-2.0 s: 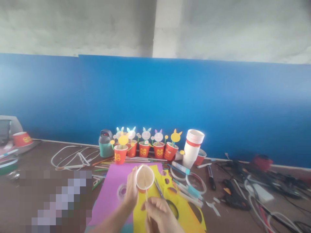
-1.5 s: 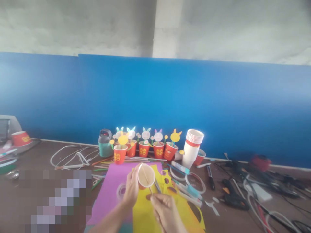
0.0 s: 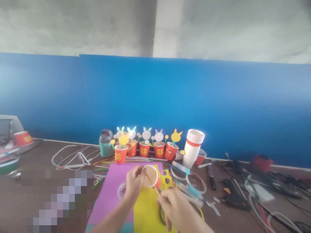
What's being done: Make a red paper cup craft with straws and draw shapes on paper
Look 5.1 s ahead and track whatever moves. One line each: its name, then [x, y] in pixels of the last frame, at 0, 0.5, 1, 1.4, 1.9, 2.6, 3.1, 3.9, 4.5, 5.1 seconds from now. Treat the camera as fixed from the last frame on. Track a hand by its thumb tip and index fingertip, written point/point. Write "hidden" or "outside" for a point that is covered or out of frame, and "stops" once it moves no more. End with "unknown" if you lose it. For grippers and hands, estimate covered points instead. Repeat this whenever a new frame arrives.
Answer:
red paper cup: [151, 177] [148, 173] [151, 182] [148, 185] [148, 189] [151, 191] [151, 191] [153, 189] [154, 192] [151, 174]
thin wooden stick: [161, 197] [199, 199] [194, 209] [189, 218] stops
black-handled scissors: [162, 204] [162, 204] [166, 197] [168, 192] [166, 193] [163, 203] [163, 204] [161, 202] [162, 202] [176, 195]
yellow paper scrap with cut-out holes: [170, 184] [170, 184] hidden hidden hidden [180, 187] stops
left hand: [146, 169]/[146, 170] [141, 166]/[141, 167] [146, 171]/[144, 175] [143, 167]/[142, 175] [144, 166]/[144, 177] [148, 169]/[147, 181] [148, 169]/[146, 180] [150, 175]/[152, 184] [152, 179]/[152, 189] [153, 182]/[148, 166]
right hand: [160, 199]/[162, 212] [190, 195]/[195, 205] unknown

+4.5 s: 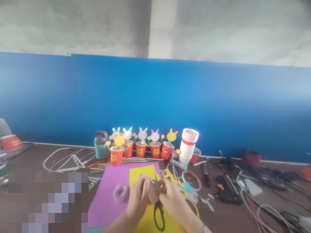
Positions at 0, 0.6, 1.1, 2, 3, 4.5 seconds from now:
red paper cup: [150, 192] [147, 174] [145, 175] [145, 175] [149, 183] [154, 184]
thin wooden stick: [184, 215] [184, 215] [184, 215] hidden [178, 177] [156, 181]
black-handled scissors: [157, 201] [172, 193] [167, 212] stops
yellow paper scrap with cut-out holes: [176, 185] [176, 185] [171, 183] [183, 209] [188, 207] [188, 207]
left hand: [148, 179]/[148, 189] [149, 182]/[145, 166] [146, 175]/[141, 164] [145, 174]/[140, 163] [145, 182]/[152, 173] [161, 197]/[158, 176]
right hand: [161, 194]/[156, 188] [169, 186]/[167, 183] [175, 188]/[173, 189] [185, 180]/[180, 183] [173, 171]/[172, 175] [170, 187]/[170, 186]

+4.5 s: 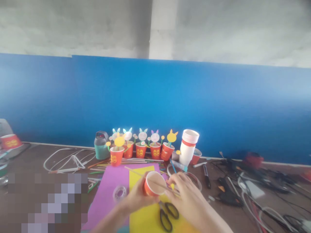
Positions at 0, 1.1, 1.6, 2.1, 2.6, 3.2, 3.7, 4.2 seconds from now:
red paper cup: [154, 185] [170, 213] [154, 189] [161, 194] [162, 195] [164, 200] [159, 193] [159, 193]
thin wooden stick: [155, 183] [179, 174] [195, 154] [177, 169] [174, 167] [171, 172] [174, 170] hidden
left hand: [160, 199]/[158, 177] outside/[176, 206] [151, 185]/[159, 177] [164, 217]/[164, 184] [164, 219]/[165, 186] [167, 221]/[168, 190] [161, 201]/[165, 184] [160, 203]/[165, 185]
right hand: [169, 189]/[169, 187] [180, 160]/[177, 163] [188, 158]/[183, 160] [174, 162]/[173, 173] [167, 166]/[168, 179] [164, 169]/[169, 182] [170, 165]/[170, 174] unknown

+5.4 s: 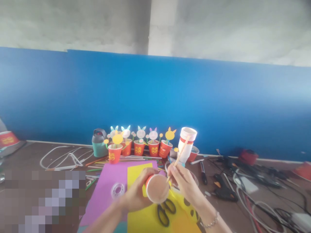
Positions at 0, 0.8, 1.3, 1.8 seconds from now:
red paper cup: [157, 188] [155, 186] [149, 174] [143, 181]
thin wooden stick: [178, 160] [172, 168] [183, 171] [169, 186]
left hand: [158, 201]/[158, 175] [154, 189]/[155, 170] [144, 172]/[146, 164] [136, 163]/[151, 172]
right hand: [170, 166]/[169, 177] [171, 162]/[168, 170] [164, 169]/[159, 171] [156, 184]/[150, 185]

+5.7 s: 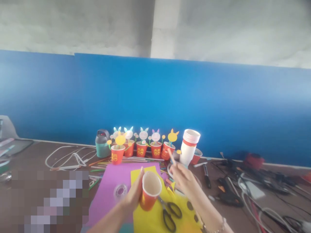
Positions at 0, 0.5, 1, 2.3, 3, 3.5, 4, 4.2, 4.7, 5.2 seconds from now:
red paper cup: [151, 190] [156, 184] [161, 188] [155, 179] [155, 180] [157, 181] [144, 174] [139, 167] [137, 167] [134, 166]
thin wooden stick: [176, 170] [176, 182] [178, 190] [181, 184] [175, 189] [173, 197] hidden hidden hidden hidden
black-handled scissors: [166, 207] [166, 207] [166, 207] [166, 207] [166, 207] [166, 207] [166, 207] [166, 206] [163, 187] [158, 192]
left hand: [144, 168]/[158, 180] [149, 178]/[155, 170] [161, 205]/[162, 174] [157, 187]/[154, 169] [158, 192]/[156, 170] [157, 191]/[154, 173] [151, 181]/[139, 164] [144, 168]/[141, 162] [135, 162]/[138, 161] [134, 161]/[137, 162]
right hand: [170, 165]/[171, 174] [166, 182]/[162, 175] [163, 173]/[160, 175] [165, 172]/[164, 172] [160, 185]/[158, 184] [155, 192]/[151, 195] [175, 180]/[171, 178] [172, 205]/[162, 197] [168, 201]/[161, 182] [167, 206]/[153, 177]

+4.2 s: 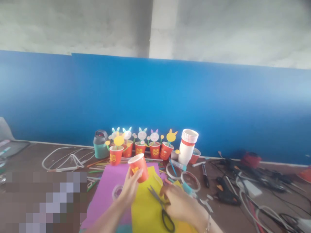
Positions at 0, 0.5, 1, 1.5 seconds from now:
black-handled scissors: [164, 206] [162, 188] [156, 193] [155, 193]
left hand: [143, 169]/[140, 162] [134, 163]/[138, 161] stops
right hand: [171, 206]/[161, 197] [167, 202]/[160, 182] [166, 206]/[152, 178] [162, 208]/[149, 178]

